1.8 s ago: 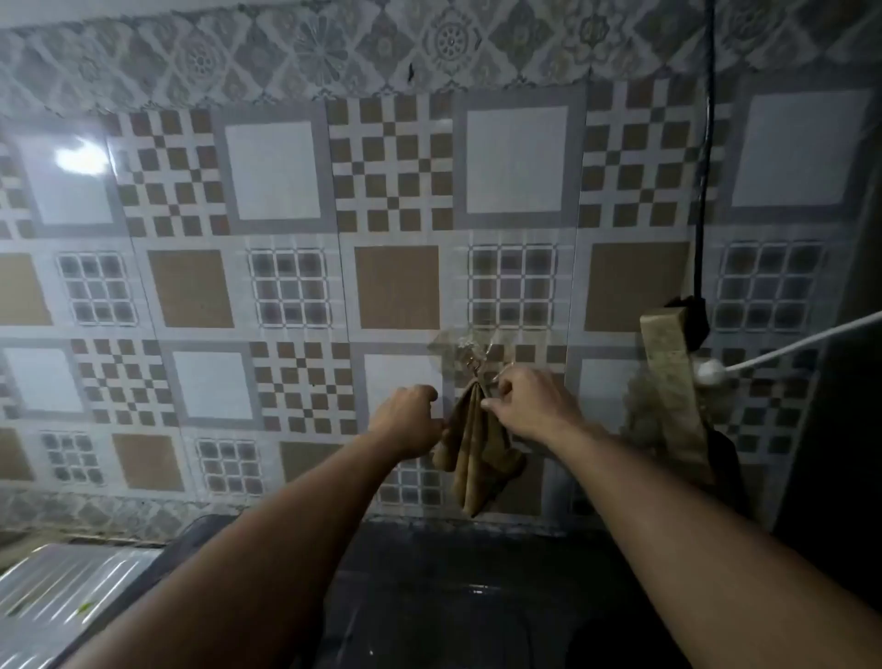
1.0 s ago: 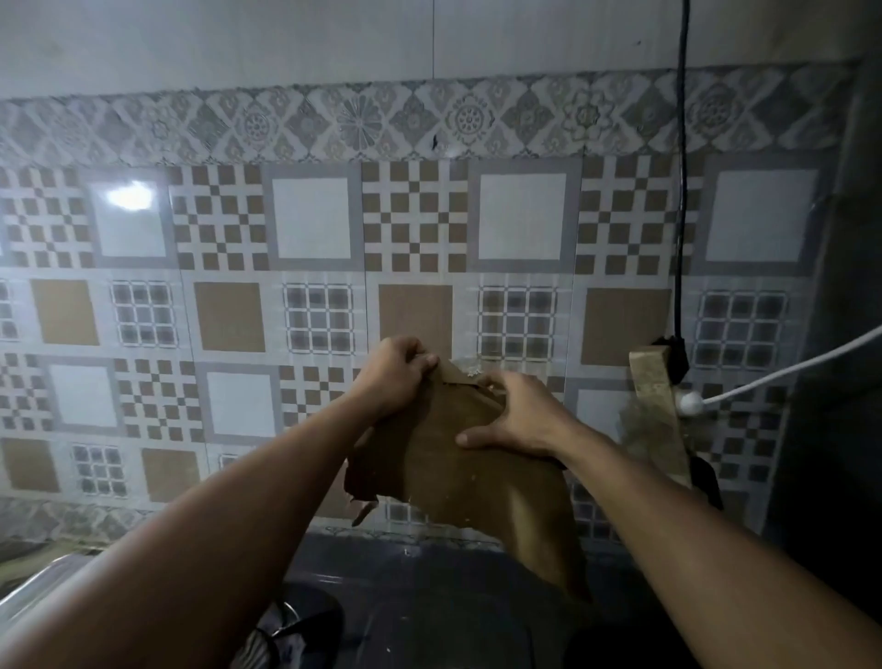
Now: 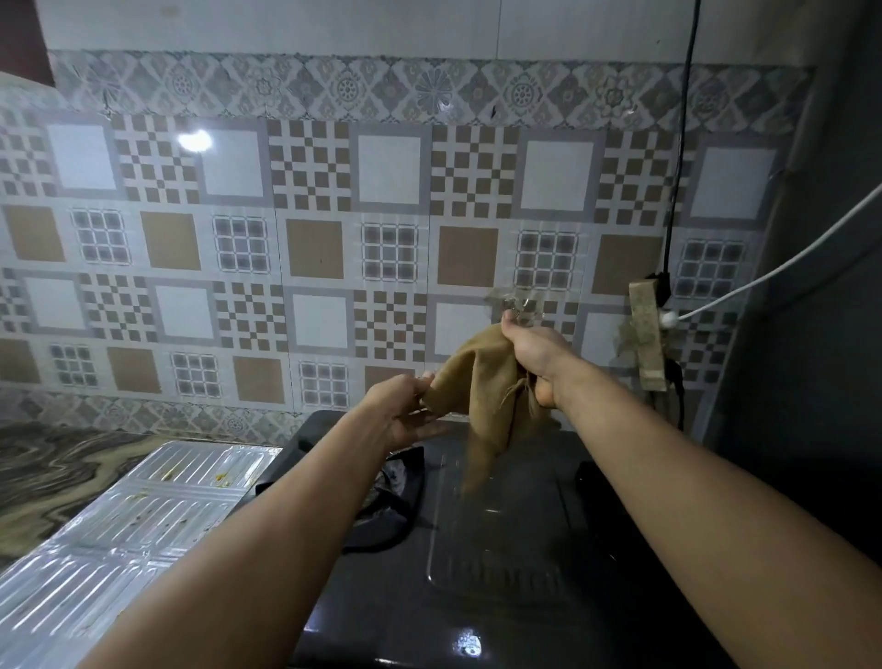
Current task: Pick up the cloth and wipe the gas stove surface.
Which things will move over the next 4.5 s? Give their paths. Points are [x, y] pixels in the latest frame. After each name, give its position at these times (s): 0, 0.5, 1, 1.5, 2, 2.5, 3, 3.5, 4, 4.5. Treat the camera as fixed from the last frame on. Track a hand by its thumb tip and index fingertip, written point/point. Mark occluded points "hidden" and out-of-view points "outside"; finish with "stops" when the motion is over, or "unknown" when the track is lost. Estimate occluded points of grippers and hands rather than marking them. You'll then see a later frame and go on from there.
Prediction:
brown cloth: [489, 390] [476, 419] [477, 427] [491, 434] [477, 449] [532, 424] [503, 455] [441, 439] [362, 425] [308, 441]
left hand: [436, 376]/[445, 385] [430, 343]/[403, 333] [431, 385]/[426, 373] [450, 384]/[441, 383] [483, 410]/[470, 406] [484, 402]/[478, 409] [363, 438]/[335, 429] [322, 446]/[304, 427] [320, 446]/[296, 426] [319, 445]/[293, 425]
right hand: [500, 310]/[491, 342] [529, 344]/[523, 363] [536, 366]/[531, 359] [540, 370]/[555, 383] [537, 390]/[494, 414] [575, 389]/[531, 401] [479, 458]/[490, 432] [419, 430]/[430, 411] [342, 427]/[346, 416] [285, 432]/[286, 418]

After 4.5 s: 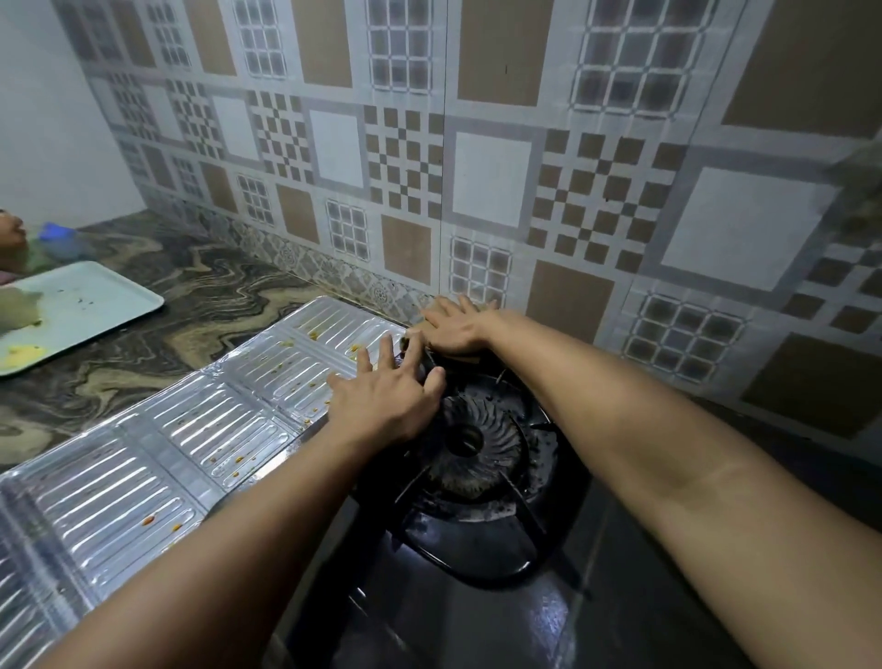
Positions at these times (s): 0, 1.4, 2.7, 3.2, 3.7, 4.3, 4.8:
brown cloth: [438, 345] outside outside outside outside hidden hidden
left hand: [441, 366]/[417, 325] outside/[881, 467] outside outside outside outside outside
right hand: [411, 329]/[420, 307] outside outside outside outside unknown

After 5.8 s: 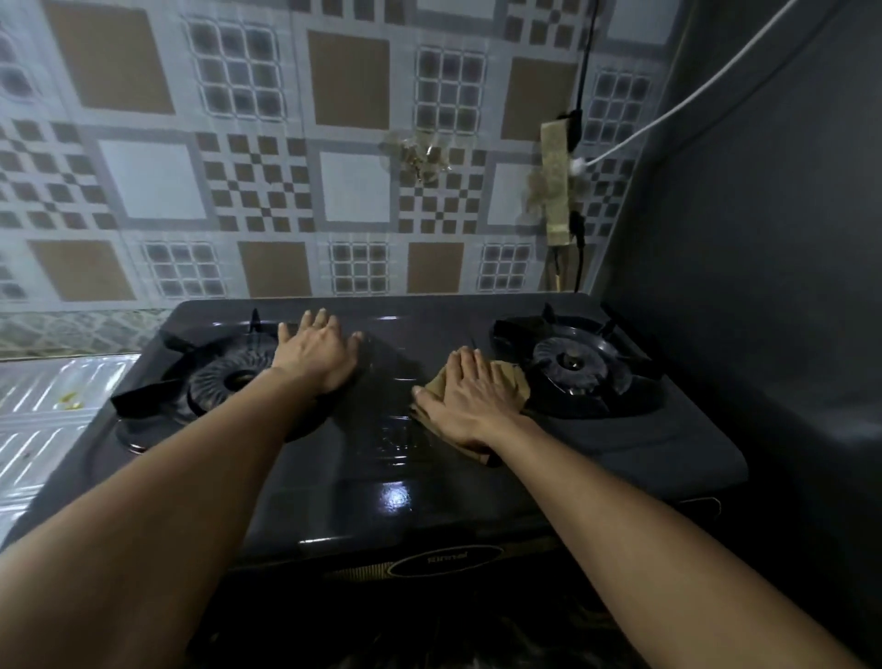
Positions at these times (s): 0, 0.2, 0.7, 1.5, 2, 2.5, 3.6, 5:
brown cloth: [471, 397] [466, 368] [451, 320] [507, 442] [658, 469] [676, 406] [544, 299] [300, 310]
left hand: [358, 332]/[331, 319] [354, 334]/[329, 316] [340, 333]/[319, 315] [344, 334]/[315, 316] [534, 378]/[516, 367] [546, 345]/[514, 341] [500, 315]/[510, 314] [211, 334]/[177, 328]
right hand: [416, 386]/[456, 348] [411, 351]/[453, 322] [408, 302]/[445, 287] [460, 429]/[484, 381] [619, 429]/[649, 406] [658, 361]/[653, 366] [517, 268]/[526, 272] [297, 316]/[288, 294]

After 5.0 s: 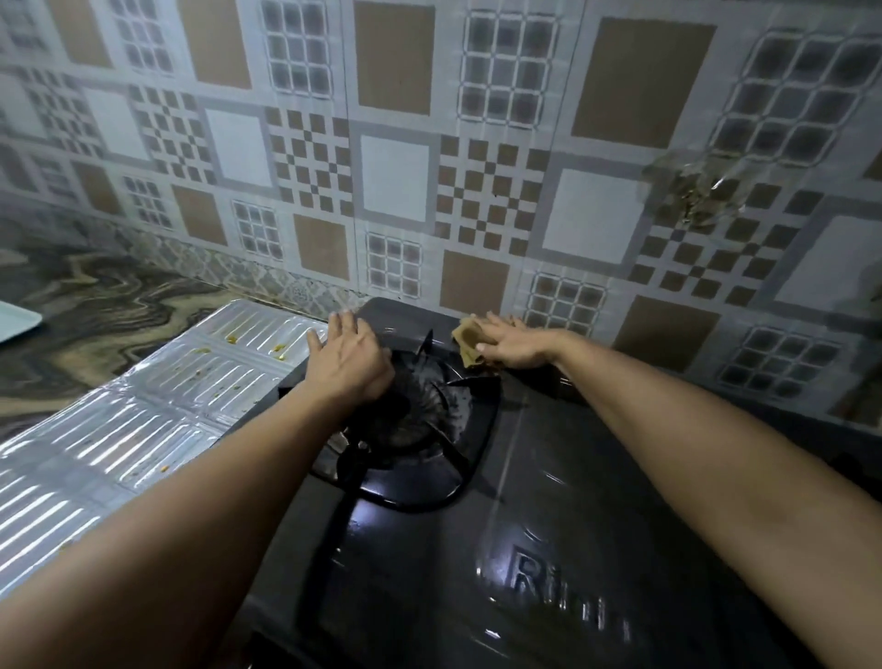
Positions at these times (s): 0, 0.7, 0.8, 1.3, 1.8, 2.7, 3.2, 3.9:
brown cloth: [477, 342] [360, 316] [384, 318] [516, 372] [478, 546] [178, 478] [170, 521] [294, 366]
left hand: [383, 348]/[359, 329] [366, 349]/[335, 304] [367, 348]/[337, 306] [366, 355]/[316, 347] [326, 399]/[315, 405] [107, 439]/[167, 516] [113, 439]/[178, 500] [207, 392]/[230, 427]
right hand: [472, 349]/[471, 319] [363, 325]/[347, 314] [391, 324]/[378, 319] [520, 394]/[512, 399] [493, 548]/[467, 536] [131, 500]/[184, 446] [145, 545]/[170, 474] [284, 371]/[305, 356]

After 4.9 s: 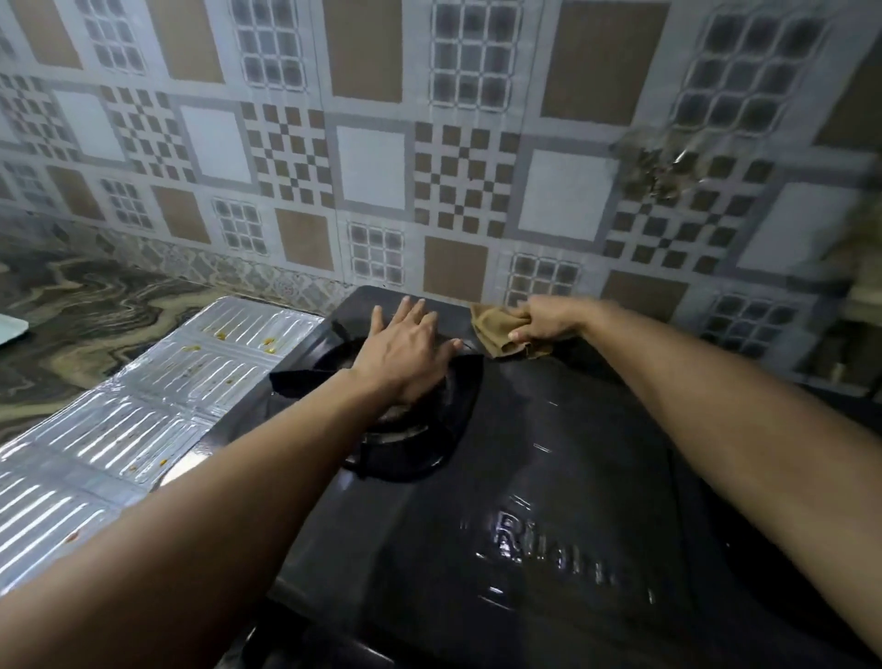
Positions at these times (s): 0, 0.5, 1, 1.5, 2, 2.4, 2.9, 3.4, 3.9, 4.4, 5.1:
brown cloth: [504, 331] [509, 424] [638, 322] [577, 368] [501, 472] [564, 427] [609, 402] [521, 477] [669, 577] [489, 596] outside
left hand: [456, 337]/[433, 316] [468, 354]/[456, 342] [460, 355]/[447, 364] [475, 369]/[487, 366] [466, 373]/[483, 362] [466, 365]/[480, 345] [466, 368]/[480, 364] [463, 363]/[479, 360] [469, 365]/[468, 364] [455, 395]/[456, 402] [658, 572]/[658, 571]
right hand: [508, 335]/[513, 327] [527, 436]/[515, 410] [621, 277]/[630, 309] [574, 375]/[584, 337] [520, 483]/[508, 433] [501, 398]/[503, 355] [608, 393]/[619, 367] [500, 481]/[509, 428] [629, 555]/[670, 508] [470, 609]/[469, 538] outside/[830, 656]

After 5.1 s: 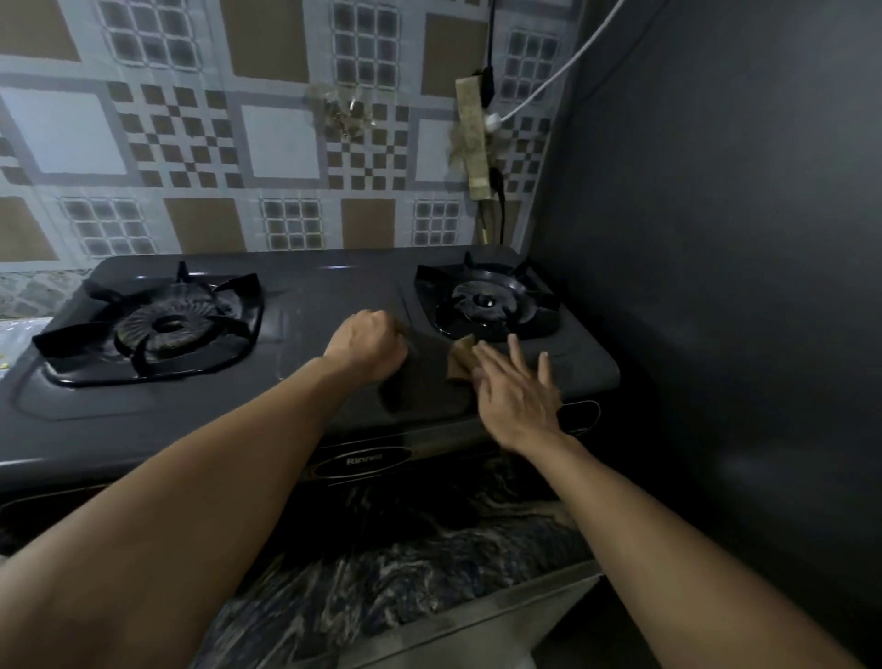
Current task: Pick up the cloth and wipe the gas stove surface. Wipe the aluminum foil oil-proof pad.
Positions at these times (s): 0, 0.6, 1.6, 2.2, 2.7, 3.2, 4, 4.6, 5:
brown cloth: [482, 363] [555, 369] [169, 418] [22, 478] [220, 477] [128, 644] outside outside outside
ribbed aluminum foil pad: [16, 338] [16, 338] [16, 338] [16, 338] [16, 338] [16, 338] [16, 338] outside outside
left hand: [393, 336]/[399, 345] [411, 369]/[421, 343] outside outside outside outside outside outside outside
right hand: [479, 368]/[476, 343] [544, 360]/[542, 339] [63, 522]/[105, 378] [19, 511]/outside [193, 448]/[187, 432] [43, 595]/[53, 625] outside outside outside

